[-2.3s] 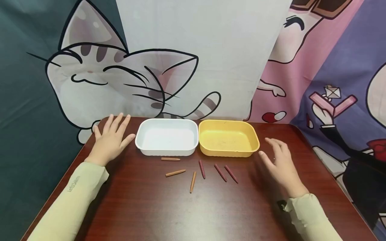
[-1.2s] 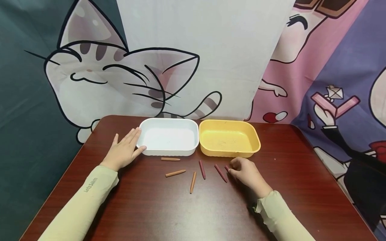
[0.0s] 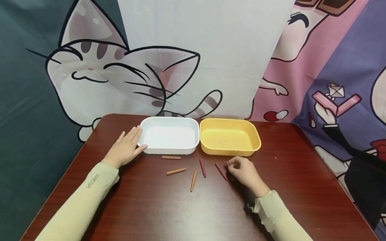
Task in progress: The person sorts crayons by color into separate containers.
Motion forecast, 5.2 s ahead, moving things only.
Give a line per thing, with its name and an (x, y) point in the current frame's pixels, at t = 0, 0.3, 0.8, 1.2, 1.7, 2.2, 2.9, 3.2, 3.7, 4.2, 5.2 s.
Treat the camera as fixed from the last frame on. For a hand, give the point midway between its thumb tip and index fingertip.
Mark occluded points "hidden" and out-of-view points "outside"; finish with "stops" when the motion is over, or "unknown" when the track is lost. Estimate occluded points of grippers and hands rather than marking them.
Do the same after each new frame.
dark red crayon: (227, 166) (224, 169) (209, 156) (197, 144) (180, 133) (168, 133) (155, 140) stops
right hand: (229, 167) (223, 165) (208, 151) (196, 139) (179, 128) (166, 130) (161, 135) (164, 134) (170, 130) (187, 140) (221, 161)

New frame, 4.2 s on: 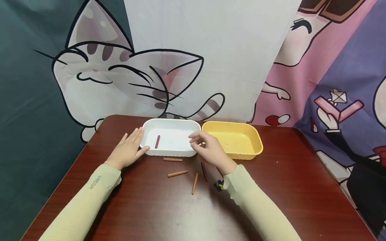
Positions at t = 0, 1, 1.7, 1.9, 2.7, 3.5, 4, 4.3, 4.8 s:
dark red crayon: (221, 174) (221, 174) (219, 168) (218, 168) (217, 172) (197, 156) (185, 140) (177, 134) (168, 137)
right hand: (190, 142) (223, 164) (220, 173) (220, 173) (214, 165) (195, 150) (183, 134) (176, 129) (167, 134)

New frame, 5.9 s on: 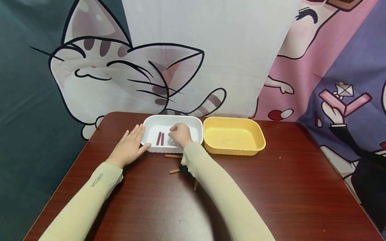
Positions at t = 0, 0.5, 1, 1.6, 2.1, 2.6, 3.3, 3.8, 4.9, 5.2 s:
dark red crayon: (206, 169) (206, 169) (206, 169) (206, 169) (205, 162) (204, 161) (205, 160) (204, 161) (192, 146) (187, 137)
right hand: (169, 133) (172, 133) (189, 144) (203, 159) (205, 163) (204, 165) (205, 163) (204, 160) (192, 140) (187, 132)

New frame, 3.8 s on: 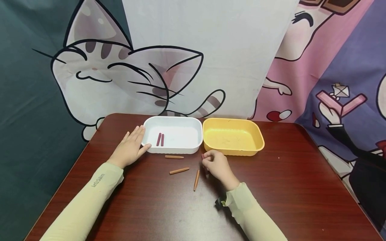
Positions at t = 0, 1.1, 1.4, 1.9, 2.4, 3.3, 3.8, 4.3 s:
dark red crayon: (204, 161) (192, 146) (186, 137) (175, 133) (172, 136) (166, 140) stops
right hand: (204, 160) (192, 141) (187, 132) (175, 129) (171, 134) (172, 135) (175, 137) (188, 143)

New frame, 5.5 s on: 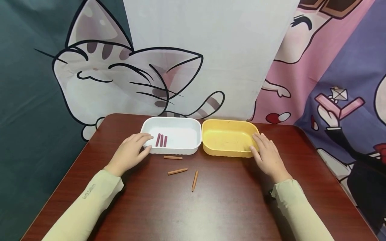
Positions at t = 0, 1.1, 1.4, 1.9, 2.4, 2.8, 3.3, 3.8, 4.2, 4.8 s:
orange crayon: (173, 157) (173, 157) (179, 158) (178, 159) (176, 161) (184, 157) (201, 140) (216, 134) (222, 134) (233, 142)
left hand: (150, 142) (172, 161) (172, 162) (174, 161) (172, 161) (184, 158) (200, 143) (217, 134) (223, 135) (225, 135)

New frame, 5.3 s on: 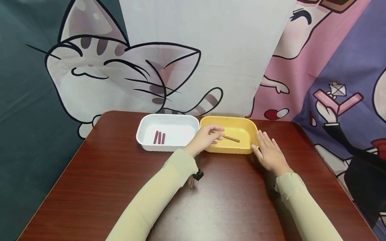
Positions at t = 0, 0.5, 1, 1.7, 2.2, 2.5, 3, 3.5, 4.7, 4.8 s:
orange crayon: (177, 168) (177, 168) (177, 168) (180, 167) (182, 168) (182, 168) (187, 161) (190, 160) (216, 133) (217, 133)
left hand: (223, 133) (206, 141) (185, 157) (180, 168) (182, 170) (183, 169) (189, 163) (193, 156) (217, 129) (218, 129)

